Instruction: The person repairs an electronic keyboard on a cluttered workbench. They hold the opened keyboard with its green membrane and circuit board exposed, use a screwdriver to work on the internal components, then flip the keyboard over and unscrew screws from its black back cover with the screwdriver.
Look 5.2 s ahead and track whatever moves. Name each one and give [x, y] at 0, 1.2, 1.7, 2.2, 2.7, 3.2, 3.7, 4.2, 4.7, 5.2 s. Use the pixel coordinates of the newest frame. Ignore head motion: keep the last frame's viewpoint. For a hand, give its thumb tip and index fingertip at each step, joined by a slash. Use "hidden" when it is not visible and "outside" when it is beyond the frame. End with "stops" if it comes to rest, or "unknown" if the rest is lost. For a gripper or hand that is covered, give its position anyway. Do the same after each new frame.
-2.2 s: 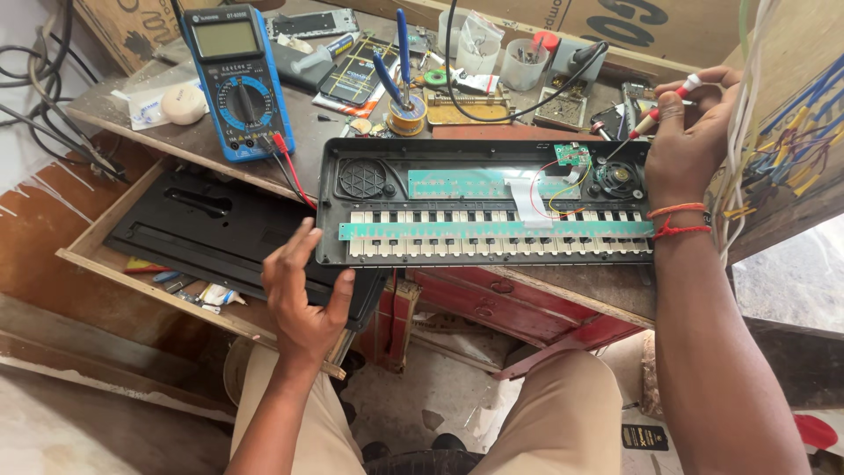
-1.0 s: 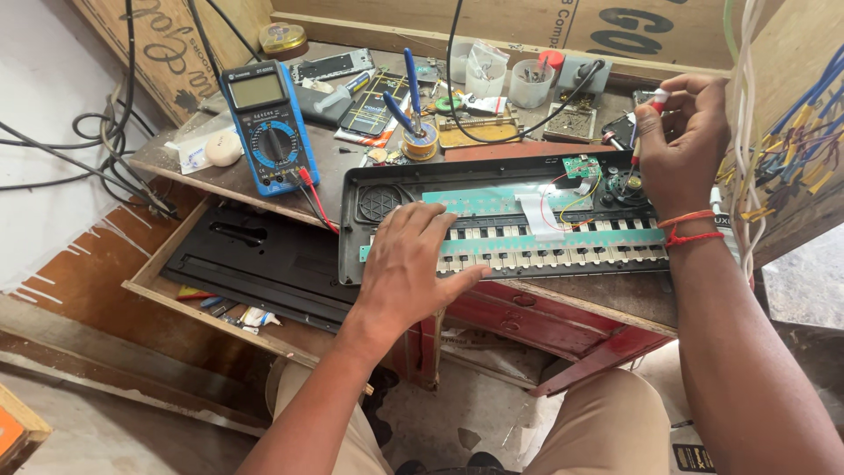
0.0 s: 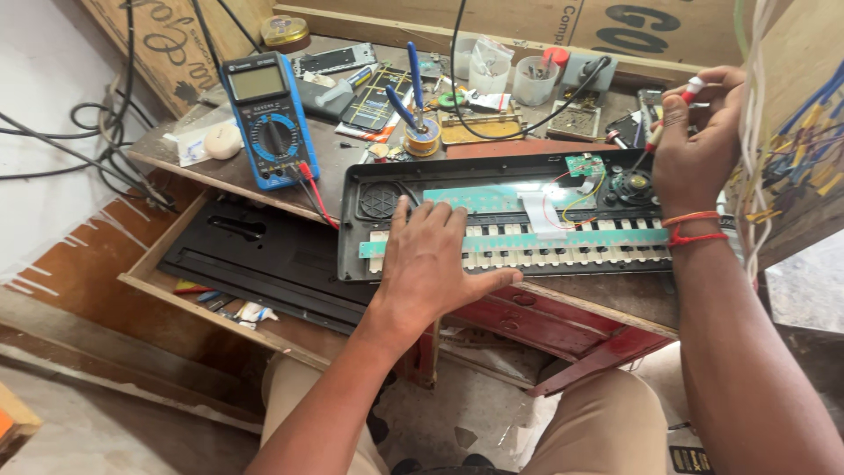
small red screwdriver with white cap: [662, 129] [456, 113] [468, 104] [458, 105] [446, 104] [436, 101] [448, 107] [428, 107] [417, 105] [432, 112]
left hand: [526, 274]/[464, 202] [309, 245]/[268, 205] [330, 232]/[290, 193] [329, 224]/[289, 190] [321, 222]/[282, 189] [319, 221]/[282, 187] [325, 233]/[286, 197] [301, 244]/[263, 204] [280, 248]/[223, 190] [387, 314]/[374, 244]
right hand: [674, 76]/[706, 59] [458, 78]/[479, 63] [470, 72]/[489, 58] [459, 75]/[478, 61] [456, 83]/[464, 62] [444, 87]/[448, 66] [452, 104]/[447, 87] [433, 107]/[427, 88] [423, 107]/[418, 88] [440, 84]/[450, 60]

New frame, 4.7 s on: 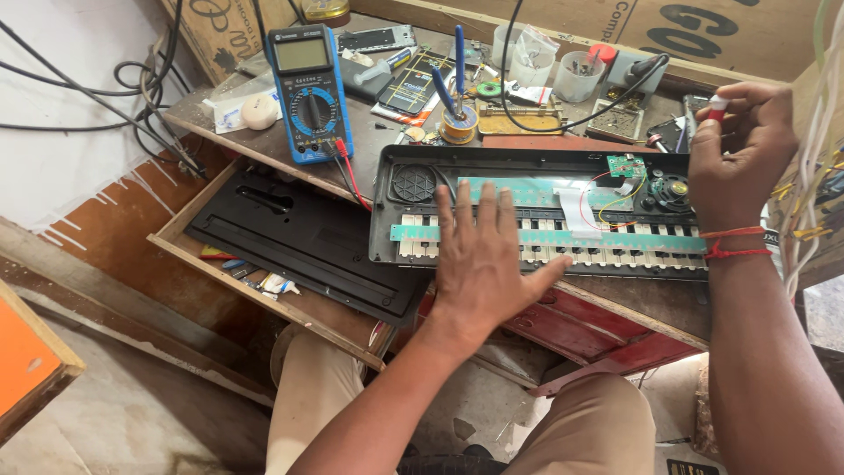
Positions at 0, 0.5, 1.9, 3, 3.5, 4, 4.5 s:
small red screwdriver with white cap: [711, 121] [735, 131] [494, 106] [468, 134] [467, 134] [462, 135] [457, 137]
left hand: [569, 262]/[503, 195] [715, 346]/[704, 270] [463, 252]/[385, 186] [477, 269]/[393, 192] stops
right hand: [715, 124]/[725, 105] [754, 102]/[793, 80] [497, 106]/[516, 67] [472, 130]/[497, 93] [471, 131]/[493, 94] [466, 132]/[486, 94] [462, 137]/[481, 99]

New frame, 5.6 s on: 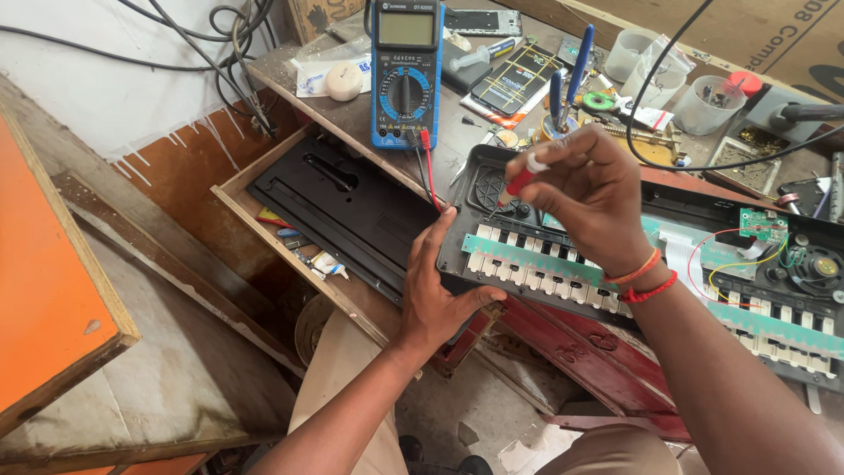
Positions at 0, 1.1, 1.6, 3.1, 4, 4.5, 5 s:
small red screwdriver with white cap: [513, 189] [486, 185] [495, 180] [493, 160] [489, 169] [486, 155] [493, 162]
left hand: [504, 300]/[446, 210] [509, 294]/[451, 206] [503, 296]/[448, 208] [495, 289]/[439, 200] [494, 287]/[441, 199] stops
right hand: [525, 195]/[546, 166] [483, 188]/[506, 176] [488, 178]/[506, 165] [478, 173]/[516, 117] [477, 159]/[508, 138] [474, 163]/[501, 123] [483, 152]/[510, 131]

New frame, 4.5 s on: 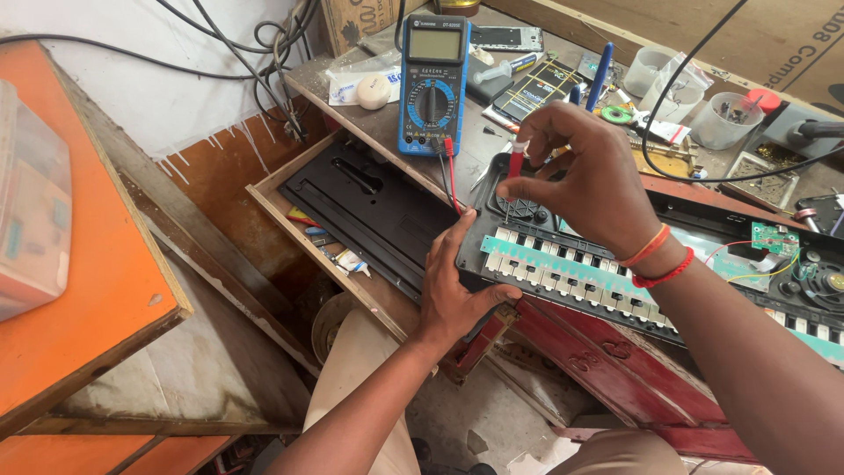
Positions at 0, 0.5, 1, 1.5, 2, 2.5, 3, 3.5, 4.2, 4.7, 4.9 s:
left hand: [519, 299]/[468, 211] [519, 297]/[468, 211] [516, 294]/[465, 208] [514, 290]/[464, 205] stops
right hand: [503, 183]/[530, 147] [511, 172]/[538, 154] [503, 170]/[529, 152] [499, 173]/[523, 152] [504, 167]/[523, 156] [503, 166]/[525, 154] [501, 165]/[516, 151] [500, 163]/[512, 153] [494, 167]/[517, 148] [494, 170]/[515, 152] [498, 164]/[508, 153]

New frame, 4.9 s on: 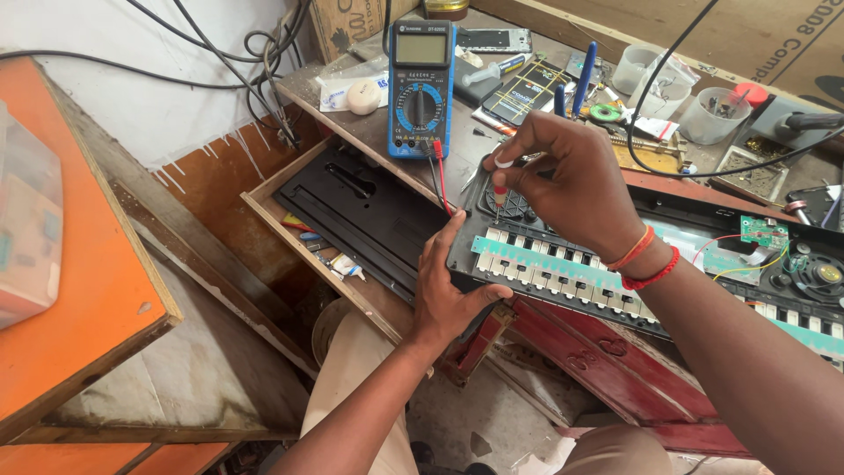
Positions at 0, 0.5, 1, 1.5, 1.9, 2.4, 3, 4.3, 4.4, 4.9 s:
right hand: [496, 174]/[505, 163] [499, 171]/[505, 162] [498, 176]/[506, 165] [495, 176]/[503, 163] [505, 170]/[500, 158] [497, 173]/[510, 157] [484, 198]/[495, 182] [486, 200]/[502, 185] [487, 203]/[509, 188] [499, 192]/[501, 183]

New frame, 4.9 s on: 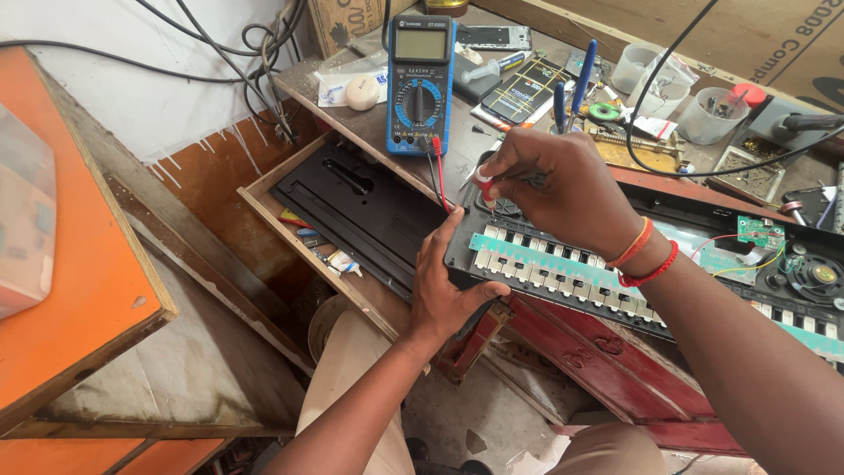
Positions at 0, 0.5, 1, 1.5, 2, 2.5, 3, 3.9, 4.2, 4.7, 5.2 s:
small red screwdriver with white cap: [488, 193] [486, 196] [485, 194] [490, 189] [493, 191] [513, 187] [491, 187] [540, 156] [599, 182] [578, 192] [575, 194]
right hand: [493, 188]/[495, 179] [486, 194]/[492, 182] [485, 192]/[495, 178] [486, 181]/[504, 168] [487, 189]/[505, 174] [486, 184]/[530, 169] [488, 188]/[502, 162] [536, 146]/[570, 117] [604, 167]/[649, 146] [579, 189]/[614, 166] [576, 189]/[609, 164]

